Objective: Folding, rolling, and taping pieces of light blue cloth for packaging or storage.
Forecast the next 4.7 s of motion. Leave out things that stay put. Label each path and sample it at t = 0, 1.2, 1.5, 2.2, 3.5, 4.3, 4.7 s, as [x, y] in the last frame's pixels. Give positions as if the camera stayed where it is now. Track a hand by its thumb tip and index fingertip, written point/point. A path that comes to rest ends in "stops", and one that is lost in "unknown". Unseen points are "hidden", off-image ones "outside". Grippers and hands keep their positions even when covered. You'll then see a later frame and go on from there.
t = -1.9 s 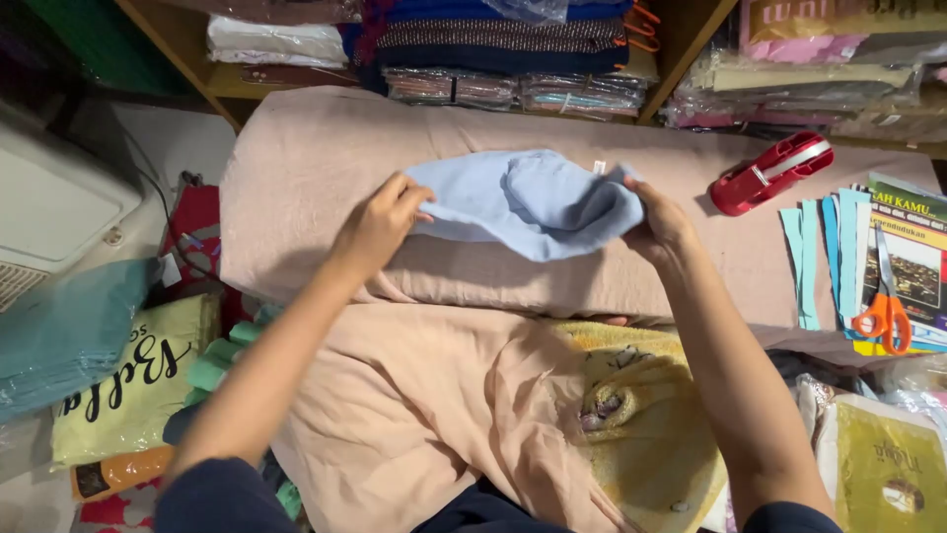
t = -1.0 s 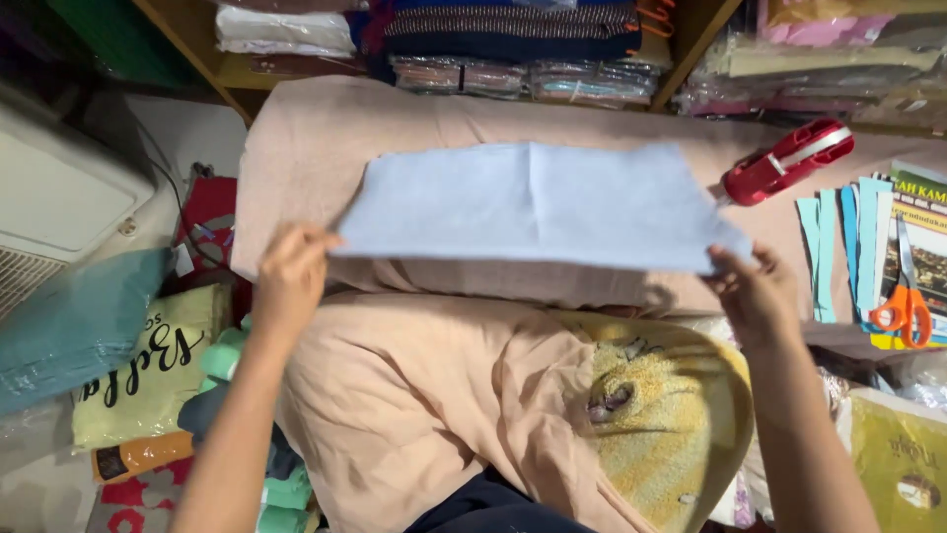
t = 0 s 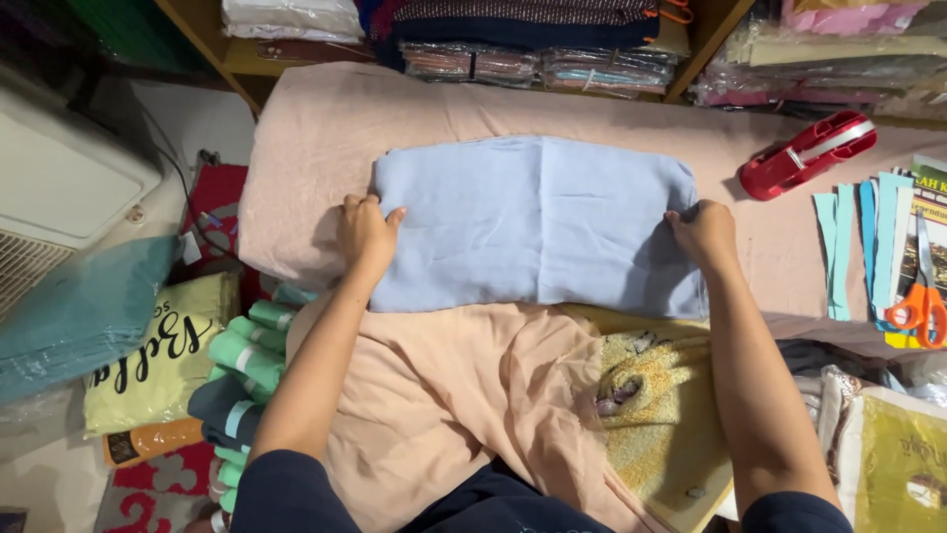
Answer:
light blue cloth: [539, 224] [533, 195] [535, 196] [538, 205] [531, 211] [524, 244] [523, 240]
left hand: [402, 213]/[376, 207] [373, 207]/[373, 206] [373, 218]/[374, 220] [400, 202]/[377, 195] [568, 287]/[585, 262] [537, 344]/[588, 334] [544, 347]/[576, 339]
right hand: [669, 213]/[689, 220] [684, 244]/[678, 234] [698, 240]/[691, 230] [657, 209]/[670, 168] [664, 306]/[642, 285] [630, 349]/[627, 332] [630, 355]/[626, 331]

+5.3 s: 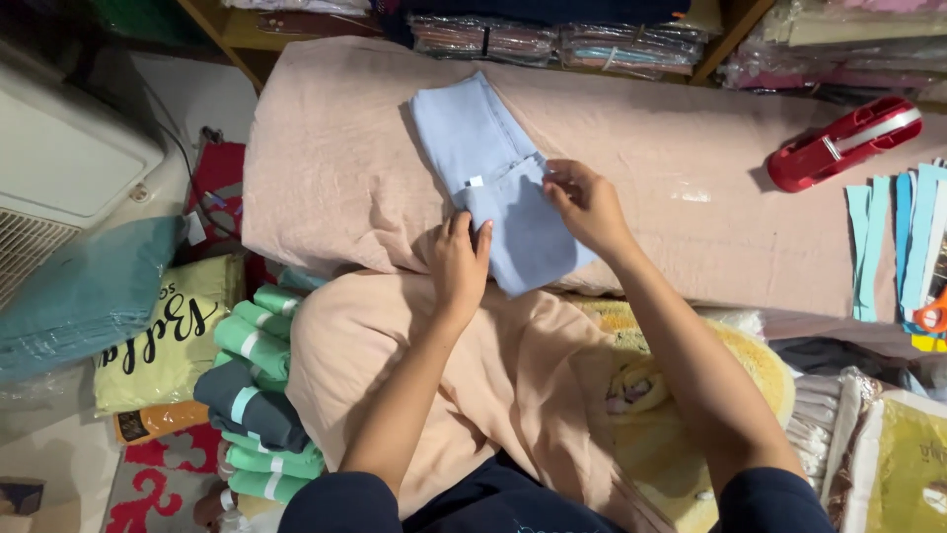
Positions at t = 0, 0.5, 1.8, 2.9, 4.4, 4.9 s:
light blue cloth: [506, 192] [500, 192] [494, 175] [491, 175] [497, 178] [502, 180]
left hand: [489, 225]/[472, 216] [519, 253]/[501, 224] [489, 229]/[481, 222] [508, 257]/[494, 228] [451, 207]/[457, 201] [499, 254]/[496, 245]
right hand: [548, 188]/[547, 166] [547, 292]/[549, 260] [555, 217]/[577, 224] [552, 236]/[542, 226] [556, 214]/[554, 199] [574, 227]/[570, 216]

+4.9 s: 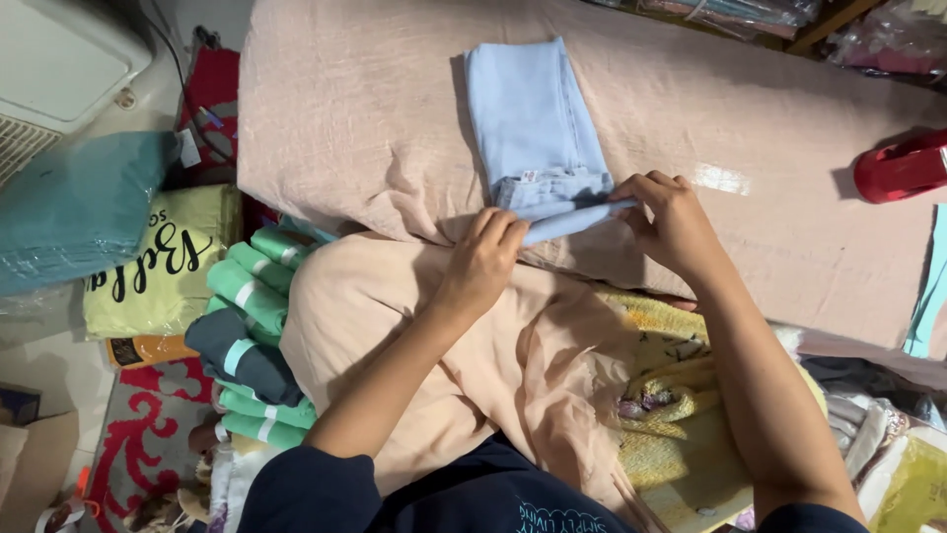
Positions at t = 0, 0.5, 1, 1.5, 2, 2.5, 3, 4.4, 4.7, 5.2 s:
light blue cloth: [543, 148] [536, 140] [546, 182] [550, 190] [613, 249] [761, 102] [615, 191] [607, 180] [608, 182] [597, 161]
left hand: [528, 236]/[526, 225] [519, 186]/[511, 181] [527, 222]/[512, 183] [566, 319]/[587, 280] [573, 237]/[594, 212] [430, 17]/outside [403, 197]/[438, 172] [462, 116]/[442, 87] [449, 115]/[440, 105] [343, 35]/[358, 17]
right hand: [618, 213]/[615, 201] [601, 189]/[614, 168] [595, 215]/[603, 173] [611, 299]/[604, 219] [814, 382]/[795, 350] outside [806, 226]/[776, 204] [753, 194]/[772, 159] [768, 210]/[788, 185] [832, 271]/[860, 266]

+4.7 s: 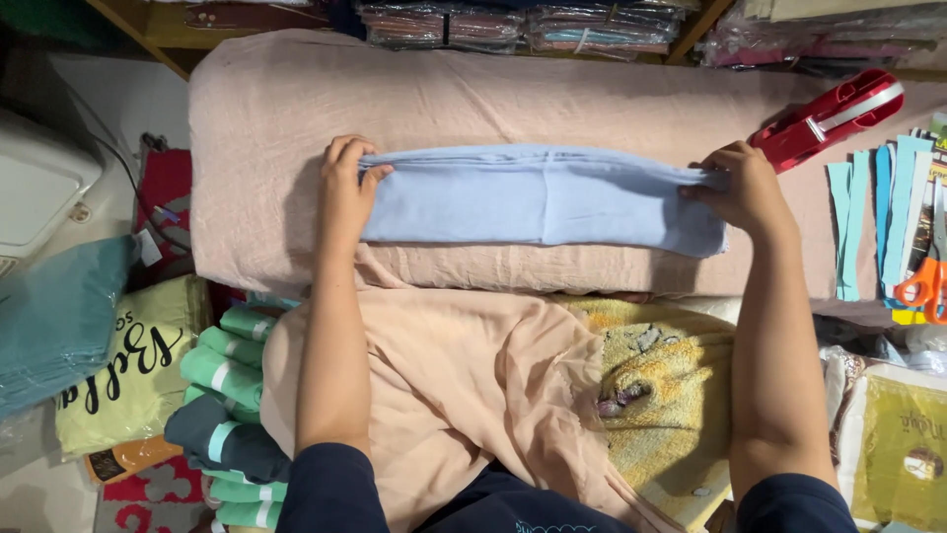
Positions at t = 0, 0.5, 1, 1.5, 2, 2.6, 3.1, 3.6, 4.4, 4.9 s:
light blue cloth: [542, 197] [514, 179] [556, 94] [529, 183] [468, 184] [484, 181] stops
left hand: [386, 166]/[375, 159] [270, 116]/[280, 99] unknown
right hand: [688, 194]/[699, 169] [742, 234]/[762, 225] [742, 256]/[748, 250] [639, 338]/[622, 325] [633, 290]/[648, 282] [620, 246]/[625, 236] [614, 276]/[618, 269] [608, 252]/[620, 251] [621, 266]/[642, 278] [618, 265]/[641, 241]

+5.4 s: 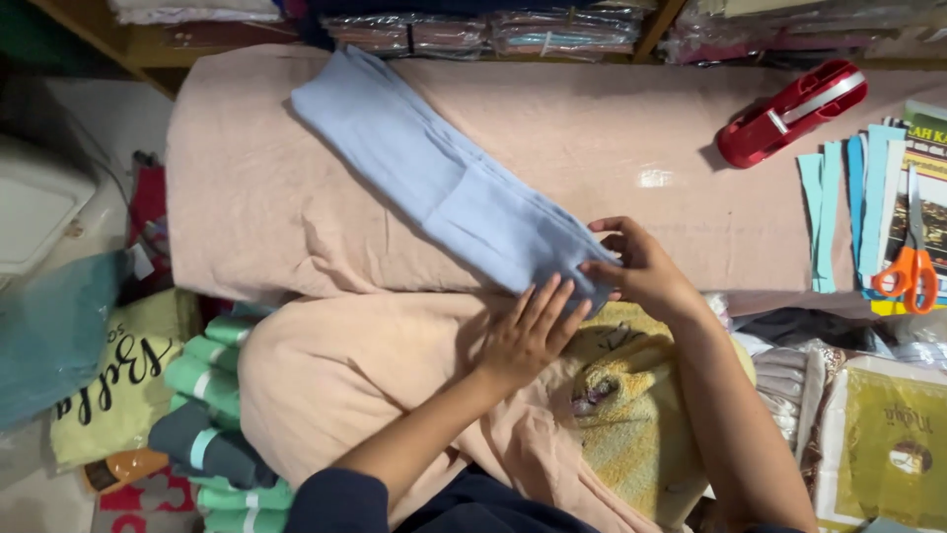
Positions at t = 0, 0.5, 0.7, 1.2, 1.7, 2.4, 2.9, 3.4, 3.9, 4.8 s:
light blue cloth: [451, 187] [470, 239] [475, 275] [440, 214] [447, 202] [478, 156] [484, 161] [482, 171] [481, 186] [486, 172]
left hand: [567, 326]/[590, 302] [544, 358]/[564, 343] [539, 438]/[550, 391] [429, 254]/[421, 261] [425, 213]/[378, 191] [457, 157]/[434, 106] [485, 275]/[481, 249] [460, 280]/[463, 260] [440, 281]/[451, 272] [452, 234]/[443, 220]
right hand: [583, 268]/[592, 229] [618, 331]/[600, 310] [610, 431]/[584, 383] [494, 209]/[490, 193] [461, 191]/[474, 153] [497, 148]/[509, 80] [517, 271]/[509, 238] [516, 284]/[513, 264] [517, 288]/[512, 268] [527, 256]/[530, 251]

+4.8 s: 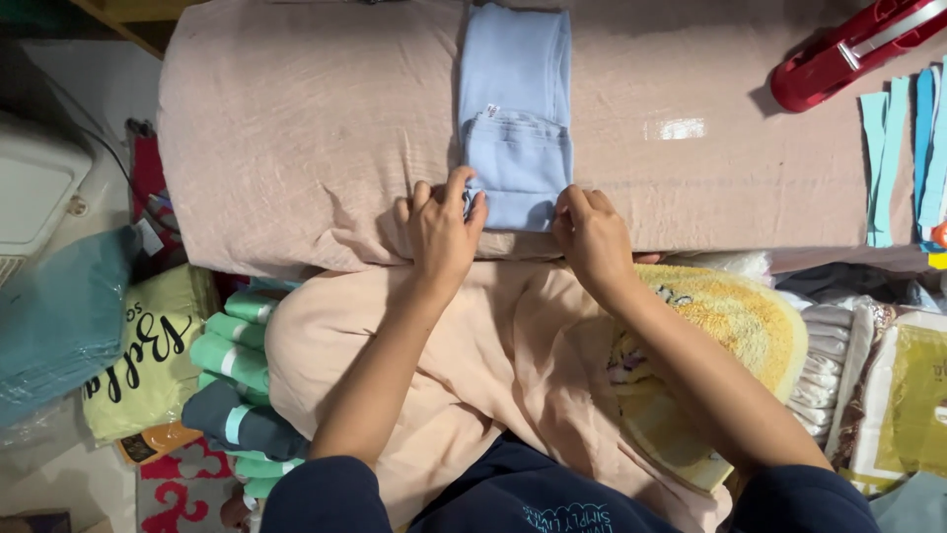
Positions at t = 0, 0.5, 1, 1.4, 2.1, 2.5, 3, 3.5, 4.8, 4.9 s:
light blue cloth: [516, 126] [516, 124] [514, 119] [516, 109] [513, 103] [512, 101] [513, 95] [514, 89] [516, 111] [516, 111]
left hand: [480, 197]/[472, 181] [493, 220]/[496, 204] [491, 217]/[490, 197] [490, 176]/[484, 172] [499, 176]/[501, 176] [490, 199]/[493, 166] [496, 157]/[489, 154] [491, 127]/[477, 128] [492, 152]/[492, 135] [491, 151]/[492, 141]
right hand: [561, 217]/[564, 212] [550, 238]/[545, 208] [557, 218]/[556, 213] [559, 178]/[559, 171] [544, 191]/[543, 182] [538, 193]/[540, 171] [539, 157]/[544, 145] [534, 143]/[549, 130] [537, 164]/[537, 147] [536, 156]/[535, 146]

